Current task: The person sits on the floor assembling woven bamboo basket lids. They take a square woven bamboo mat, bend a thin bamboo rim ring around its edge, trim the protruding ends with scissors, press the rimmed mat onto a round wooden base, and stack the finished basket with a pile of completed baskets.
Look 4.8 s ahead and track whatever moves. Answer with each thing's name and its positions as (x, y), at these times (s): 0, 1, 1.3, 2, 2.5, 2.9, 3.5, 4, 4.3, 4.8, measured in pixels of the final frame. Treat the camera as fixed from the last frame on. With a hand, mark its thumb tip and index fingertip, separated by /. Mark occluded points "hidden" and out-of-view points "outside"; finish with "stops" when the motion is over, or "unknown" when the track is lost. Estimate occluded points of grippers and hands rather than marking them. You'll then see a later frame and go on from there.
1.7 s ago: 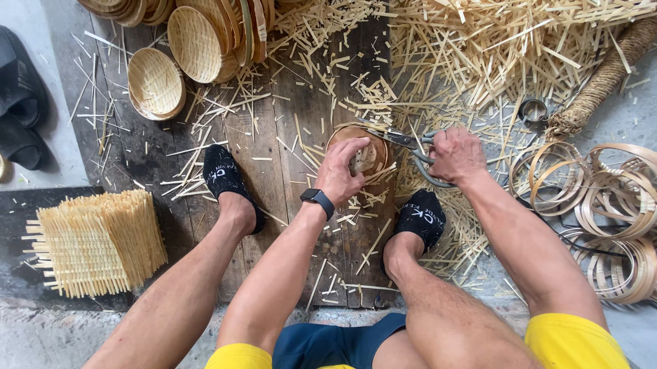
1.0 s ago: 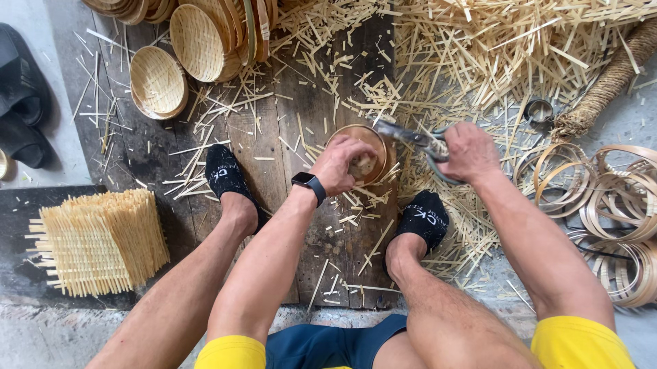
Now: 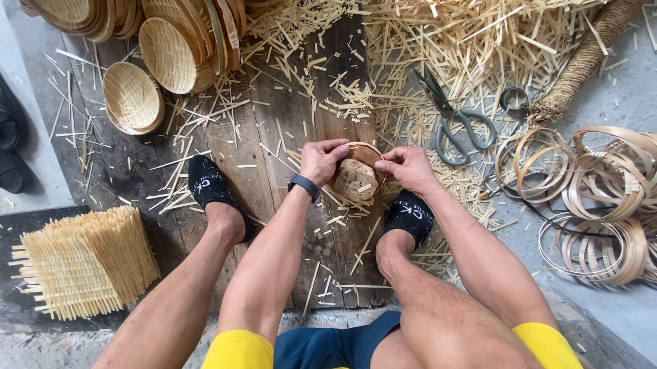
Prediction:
round wooden mold with block handle: (356, 173) (354, 162) (367, 165) (367, 173) (372, 189) (369, 184) (368, 181) (324, 166) (312, 154) (311, 157)
small round woven bamboo basket: (355, 171) (354, 163) (356, 155) (338, 154) (298, 145) (302, 141) hidden hidden hidden hidden
stack of square woven bamboo mats: (87, 262) (87, 262) (87, 262) (87, 262) (87, 262) (87, 262) (87, 262) (87, 262) (87, 262) (98, 237)
left hand: (351, 142)/(349, 136) (338, 177)/(340, 170) (340, 163)/(342, 149) (315, 124)/(326, 128) (255, 121)/(278, 125) (281, 108)/(283, 106) outside (328, 138)/(321, 125) (137, 181)/(37, 192) (83, 249)/(96, 242)
right hand: (370, 160)/(372, 157) (369, 165)/(371, 168) (357, 178)/(378, 157) (377, 170)/(366, 166) (387, 189)/(376, 181) (383, 179)/(374, 177) (387, 171)/(376, 172) (363, 141)/(361, 134) (363, 141)/(360, 146) (390, 160)/(382, 166)

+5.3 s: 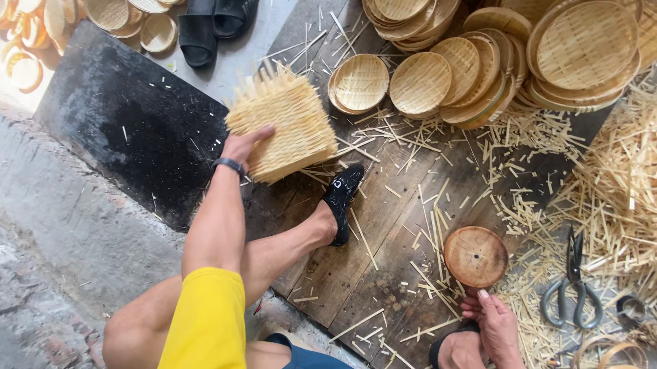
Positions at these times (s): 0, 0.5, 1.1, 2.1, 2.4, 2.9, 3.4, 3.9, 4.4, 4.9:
stack of square woven bamboo mats: (281, 125) (294, 117) (297, 139) stops
woven bamboo mat piece: (279, 118) (296, 113) (408, 143) (480, 275) (488, 276) stops
thin bamboo rim ring: hidden hidden hidden hidden outside (550, 345) outside outside (521, 309) (506, 313)
left hand: (273, 129)/(263, 116) (274, 124)/(260, 119) (345, 126)/(340, 131) (418, 240)/(401, 208) (404, 216)/(380, 184) (519, 294)/(519, 295) (568, 294)/(556, 346) (541, 261)/(525, 306) (529, 249)/(514, 263) (534, 278)/(517, 289)
right hand: (481, 285)/(467, 284) (493, 271)/(485, 266) (515, 273)/(502, 267) (473, 272)/(479, 270) outside outside outside (547, 320)/(559, 319) (595, 289)/(572, 309) (572, 298)/(558, 326)

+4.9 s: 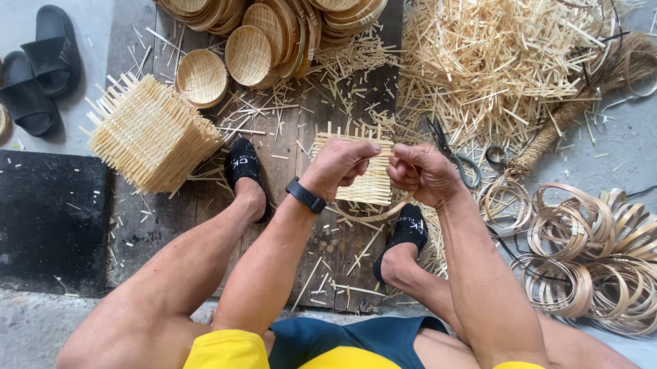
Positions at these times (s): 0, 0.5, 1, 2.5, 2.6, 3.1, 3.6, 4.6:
thin bamboo rim ring: (370, 184) (369, 180) (370, 173) (361, 159) (359, 159) (352, 175) (351, 173) (353, 169)
left hand: (372, 147)/(365, 161) (350, 134)/(349, 153) (339, 129)/(348, 151) (323, 129)/(324, 147) (323, 129)/(324, 146) (328, 162)/(326, 158) stops
right hand: (402, 147)/(407, 173) (398, 141)/(405, 167) (405, 139)/(406, 166) (408, 145)/(385, 156) (406, 148)/(388, 150) (379, 170)/(381, 164) (378, 169)/(378, 166) (376, 162)/(380, 161)

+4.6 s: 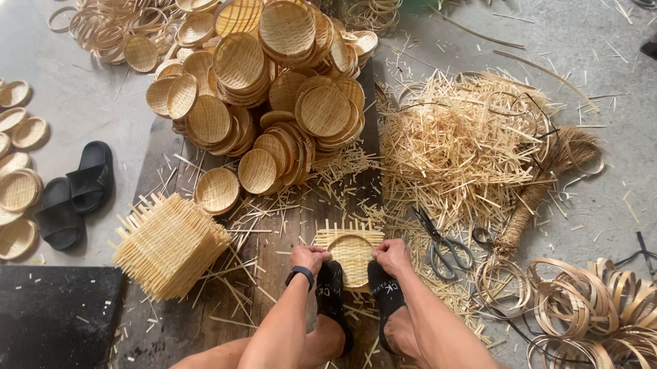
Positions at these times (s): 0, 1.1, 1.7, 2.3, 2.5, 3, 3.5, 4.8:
large metal scissors: (440, 244) (440, 244) (440, 244) (439, 249) (434, 256) (411, 270) (402, 257) (400, 263)
round wooden mold with block handle: hidden hidden hidden (350, 271) (351, 264) (358, 259) (359, 258) (354, 267)
woven bamboo mat piece: (350, 254) (357, 254) (353, 259) (371, 264) (370, 248) (372, 242) (370, 241) (363, 251)
left hand: (330, 253)/(326, 250) (359, 232)/(356, 236) (367, 242)/(363, 228) (361, 284)/(346, 256) (367, 276)/(363, 245) (374, 276)/(354, 241) (374, 274)/(356, 238) (348, 285)/(371, 268)
right hand: (370, 250)/(374, 248) (374, 242)/(378, 244) (406, 225)/(415, 227) (436, 273)/(452, 252) (435, 281)/(449, 256) (407, 283)/(424, 269) (403, 267)/(419, 253) (409, 261)/(415, 258)

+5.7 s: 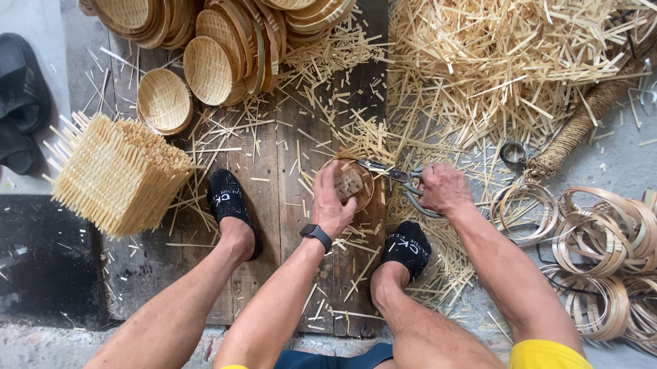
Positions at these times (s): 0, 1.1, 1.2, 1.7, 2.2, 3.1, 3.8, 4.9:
large metal scissors: (403, 179) (398, 177) (404, 180) (456, 168) stops
round wooden mold with block handle: (347, 184) (353, 189) (350, 189) (359, 201) (359, 200) (377, 201) (381, 190) (337, 172)
woven bamboo mat piece: (346, 186) (352, 189) (349, 189) (358, 200) (357, 203) (371, 191) (283, 144) (166, 87)
thin bamboo rim ring: (346, 186) (352, 189) (349, 189) (358, 200) (357, 203) (371, 191) (283, 144) (166, 87)
left hand: (349, 199)/(341, 164) (356, 210)/(373, 186) (351, 211)/(372, 188) (357, 168)/(358, 161) (338, 184)/(343, 182) (365, 193)/(363, 181) (230, 122)/(258, 121) (149, 178)/(105, 143)
right hand: (419, 183)/(427, 177) (416, 187)/(428, 175) (422, 184)/(429, 183) (389, 195)/(396, 179) (378, 195)/(376, 204) (361, 209)/(373, 191) (397, 188)/(379, 192) (364, 180)/(362, 185)

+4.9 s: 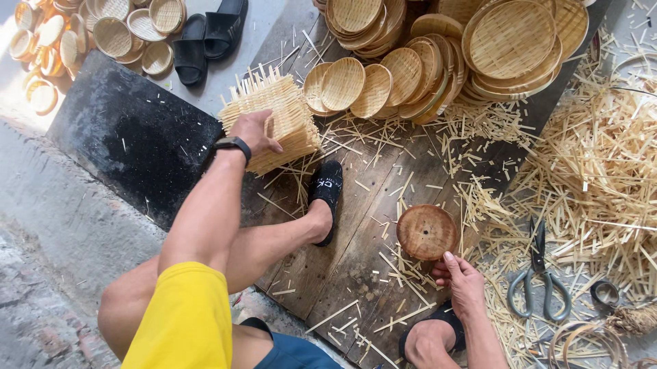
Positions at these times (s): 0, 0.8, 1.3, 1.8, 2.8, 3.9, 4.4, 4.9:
woven bamboo mat piece: (265, 111) (437, 246) (438, 253) (439, 261) stops
thin bamboo rim ring: hidden hidden hidden outside (474, 319) (452, 262) (444, 264) (423, 243)
left hand: (282, 152)/(268, 110) (412, 286)/(428, 262) (393, 235)/(387, 226) (362, 213)/(346, 193) (489, 234)/(457, 279) (460, 215)/(447, 223) (457, 223)/(443, 232) (411, 222)/(411, 212)
right hand: (447, 252)/(440, 255) (449, 254)/(453, 251) (441, 258)/(450, 255) outside (482, 299)/(489, 288) (506, 244)/(516, 278) (494, 242)/(500, 276) (457, 249)/(461, 246)

